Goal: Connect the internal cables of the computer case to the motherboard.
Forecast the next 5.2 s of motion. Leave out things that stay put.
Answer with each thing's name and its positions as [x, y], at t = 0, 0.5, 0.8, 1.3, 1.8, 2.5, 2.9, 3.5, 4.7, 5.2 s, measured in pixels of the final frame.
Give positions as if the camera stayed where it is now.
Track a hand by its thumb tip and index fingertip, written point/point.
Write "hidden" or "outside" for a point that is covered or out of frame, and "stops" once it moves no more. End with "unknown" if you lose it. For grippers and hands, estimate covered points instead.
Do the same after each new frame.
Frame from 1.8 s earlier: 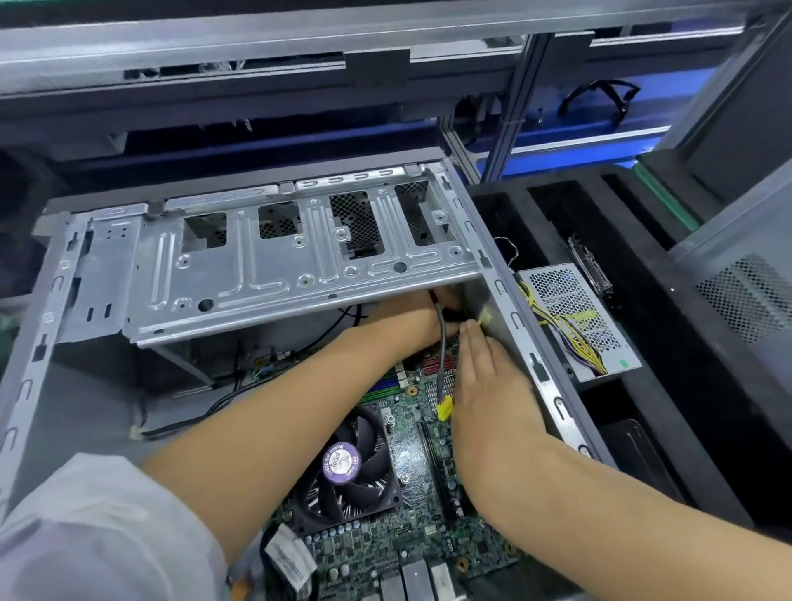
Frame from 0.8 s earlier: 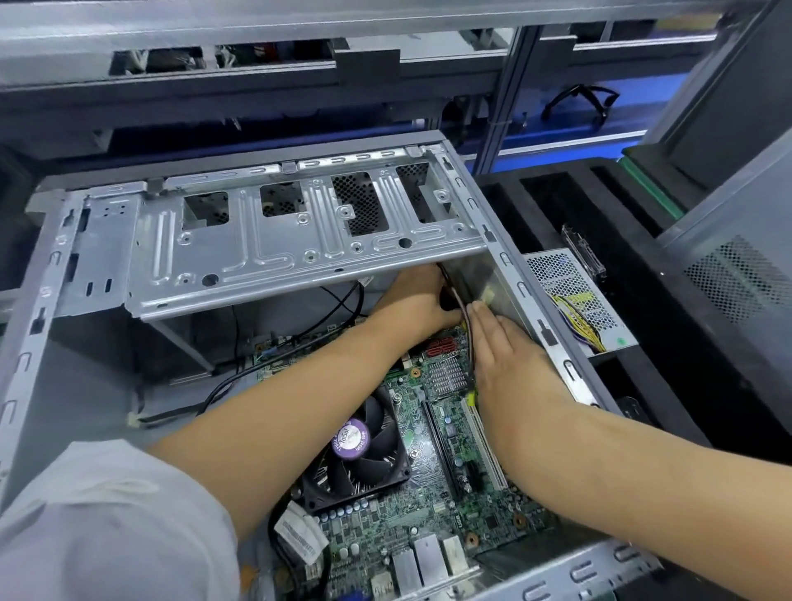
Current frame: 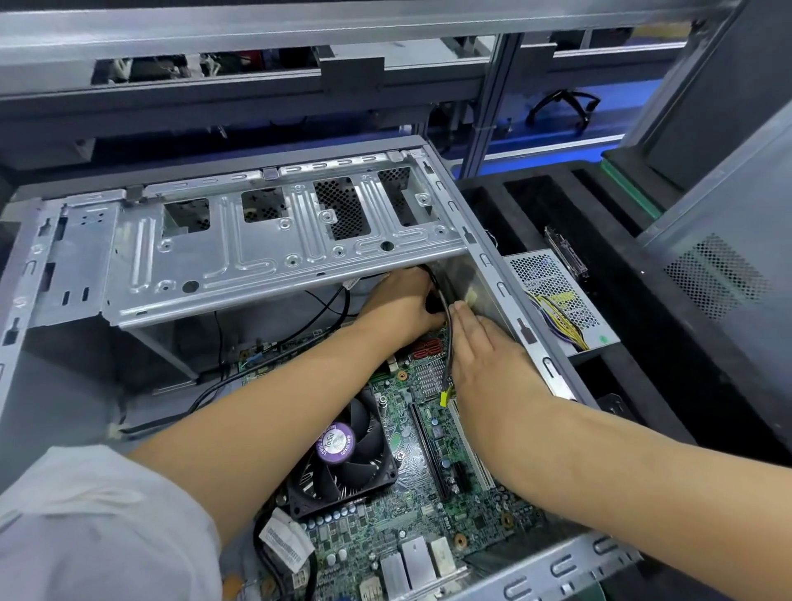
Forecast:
black cable with yellow connector: [448, 328] [443, 324] [447, 313] [437, 338] [433, 332] [455, 293] [469, 282] [468, 292] [398, 342] [429, 297]
left hand: [443, 315]/[431, 303] [427, 297]/[426, 295] [429, 293]/[420, 293] [426, 293]/[418, 293] [402, 343]/[408, 323] [423, 308]/[415, 324] [472, 296]/[456, 305] [449, 287]/[425, 313] [411, 354]/[409, 353] [441, 349]/[430, 336]
right hand: [454, 381]/[443, 316] [447, 381]/[438, 314] [446, 383]/[436, 315] [437, 380]/[424, 316] [463, 385]/[438, 361] [472, 380]/[446, 365] [470, 377]/[453, 372] [458, 368]/[462, 345] [445, 314]/[426, 291] unknown

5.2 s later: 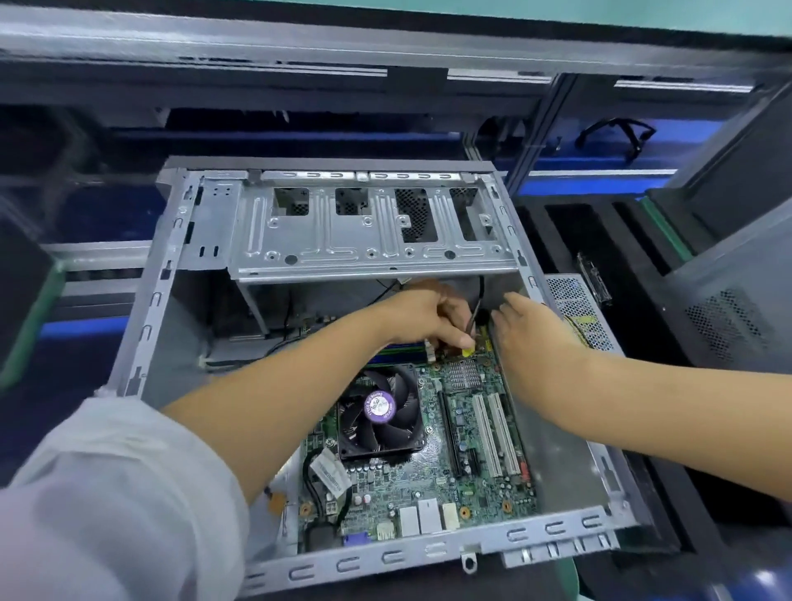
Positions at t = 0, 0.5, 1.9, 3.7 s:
black cable with yellow connector: [479, 301] [495, 302] [483, 319] hidden
left hand: [470, 347]/[463, 334] [492, 349]/[485, 337] [504, 348]/[492, 337] [501, 349]/[496, 319]

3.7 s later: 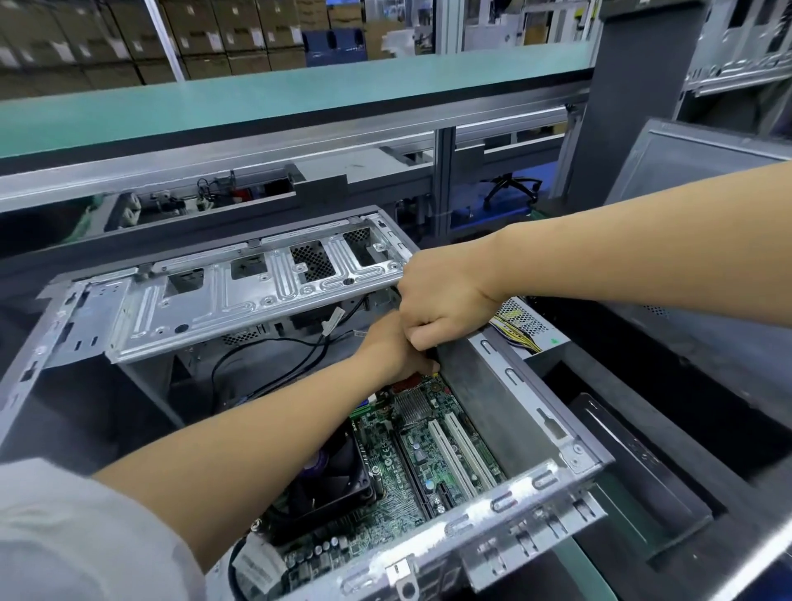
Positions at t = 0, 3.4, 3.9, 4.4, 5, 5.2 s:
black cable with yellow connector: hidden [388, 305] [390, 313] [405, 302] stops
black cable with orange connector: [282, 382] [282, 382] [282, 382] [175, 409] [150, 465] [230, 365]
left hand: [438, 364]/[425, 338] [420, 309]/[398, 337] [422, 307]/[421, 321] [364, 328]/[378, 327] [231, 386]/[227, 411] [256, 346]/[267, 368]

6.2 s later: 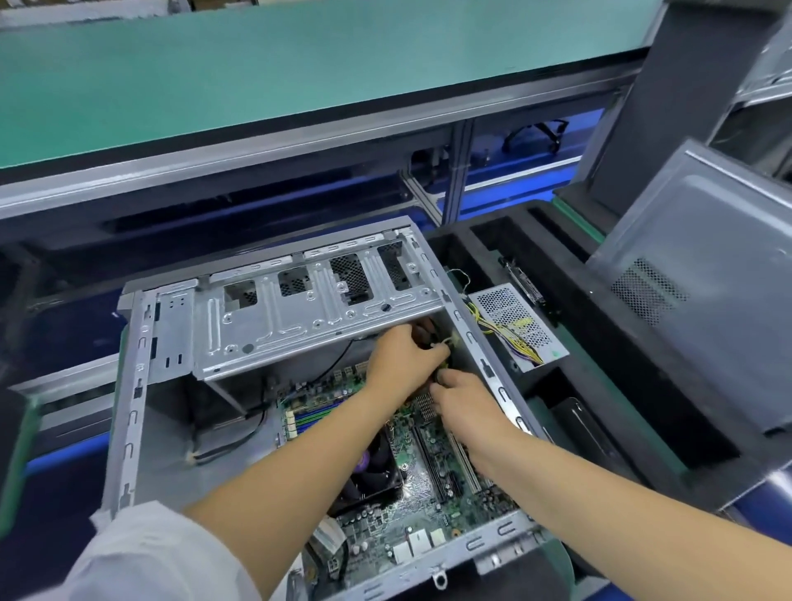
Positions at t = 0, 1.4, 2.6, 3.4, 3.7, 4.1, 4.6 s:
black cable with orange connector: [445, 366] [450, 373] [454, 417] [482, 428] [502, 418] [518, 444] [516, 430]
left hand: [440, 347]/[422, 357] [433, 333]/[430, 350] [438, 338]/[445, 357] [505, 513]/[481, 501] [491, 460]/[488, 451] [514, 467]/[508, 454] [513, 472]/[505, 459]
right hand: [433, 381]/[429, 363] [454, 376]/[437, 377] [448, 389]/[430, 379] [394, 356]/[376, 358] [397, 358]/[384, 365] [396, 358]/[382, 368] [397, 360]/[383, 375]

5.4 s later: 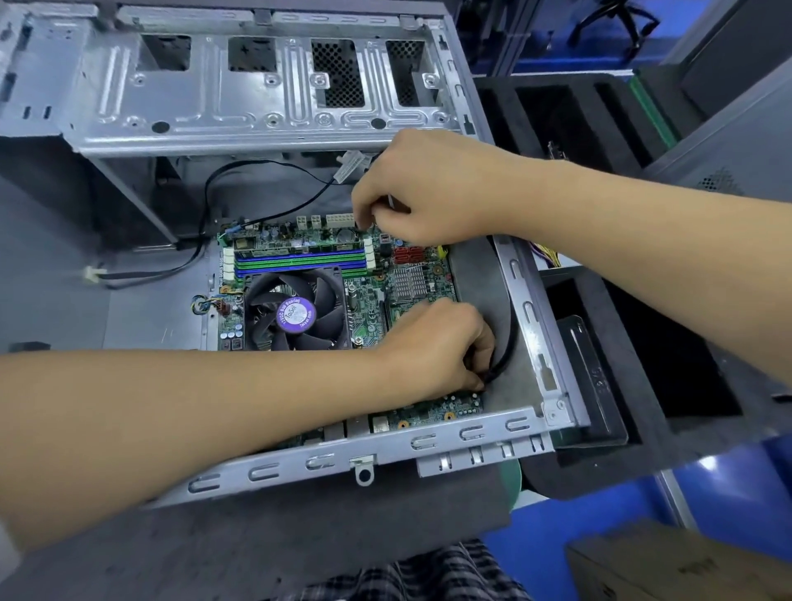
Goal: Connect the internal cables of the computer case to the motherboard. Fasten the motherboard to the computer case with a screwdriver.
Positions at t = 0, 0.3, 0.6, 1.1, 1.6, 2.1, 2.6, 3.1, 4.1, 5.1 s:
black cable with orange connector: [512, 316] [511, 320] [510, 322] [509, 318] [510, 326] [510, 330] [508, 338] hidden hidden hidden
clear plastic tray: [589, 379] [589, 379] [589, 379] [589, 379] [589, 379] [589, 379] [589, 379] [589, 379] [575, 378] [610, 346]
left hand: [484, 386]/[478, 373] [487, 379]/[474, 360] [482, 378]/[477, 366] [489, 373]/[470, 370] [480, 383]/[473, 379] [480, 384]/[475, 377] [480, 383]/[470, 376] [561, 171]/[562, 215] [517, 312]/[528, 301] [535, 319]/[542, 316]
right hand: [380, 204]/[367, 235] [379, 205]/[364, 235] [377, 204]/[362, 235] [376, 202]/[364, 230] [379, 202]/[366, 231] [382, 201]/[363, 229] [385, 205]/[371, 231] [572, 109]/[524, 115] [546, 328]/[525, 324] [597, 259]/[578, 286]

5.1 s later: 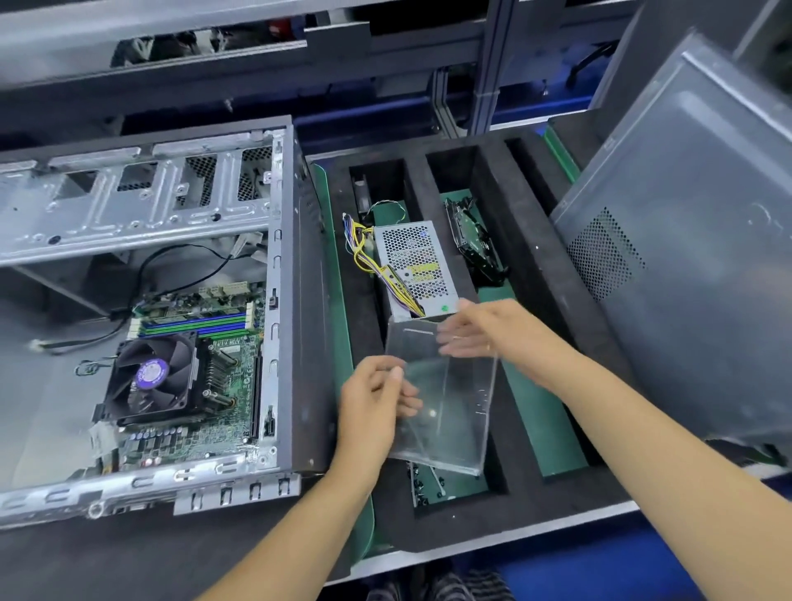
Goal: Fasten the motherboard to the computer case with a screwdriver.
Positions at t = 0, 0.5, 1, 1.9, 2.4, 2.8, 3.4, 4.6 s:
clear plastic tray: [439, 394] [409, 372] [422, 363] [425, 372] [442, 397] [444, 393] [442, 400] [417, 378]
left hand: [394, 369]/[404, 366] [353, 354]/[374, 352] [368, 349]/[388, 347] [375, 353]/[392, 353] [392, 380]/[387, 352] [395, 376]/[368, 332] [404, 423]/[407, 409] [400, 425]/[397, 421]
right hand: [453, 309]/[441, 335] [400, 378]/[386, 392] [411, 443]/[411, 416] [415, 492]/[421, 485] [416, 482]/[429, 494] [416, 460]/[413, 469] [414, 420]/[402, 429] [482, 300]/[500, 333]

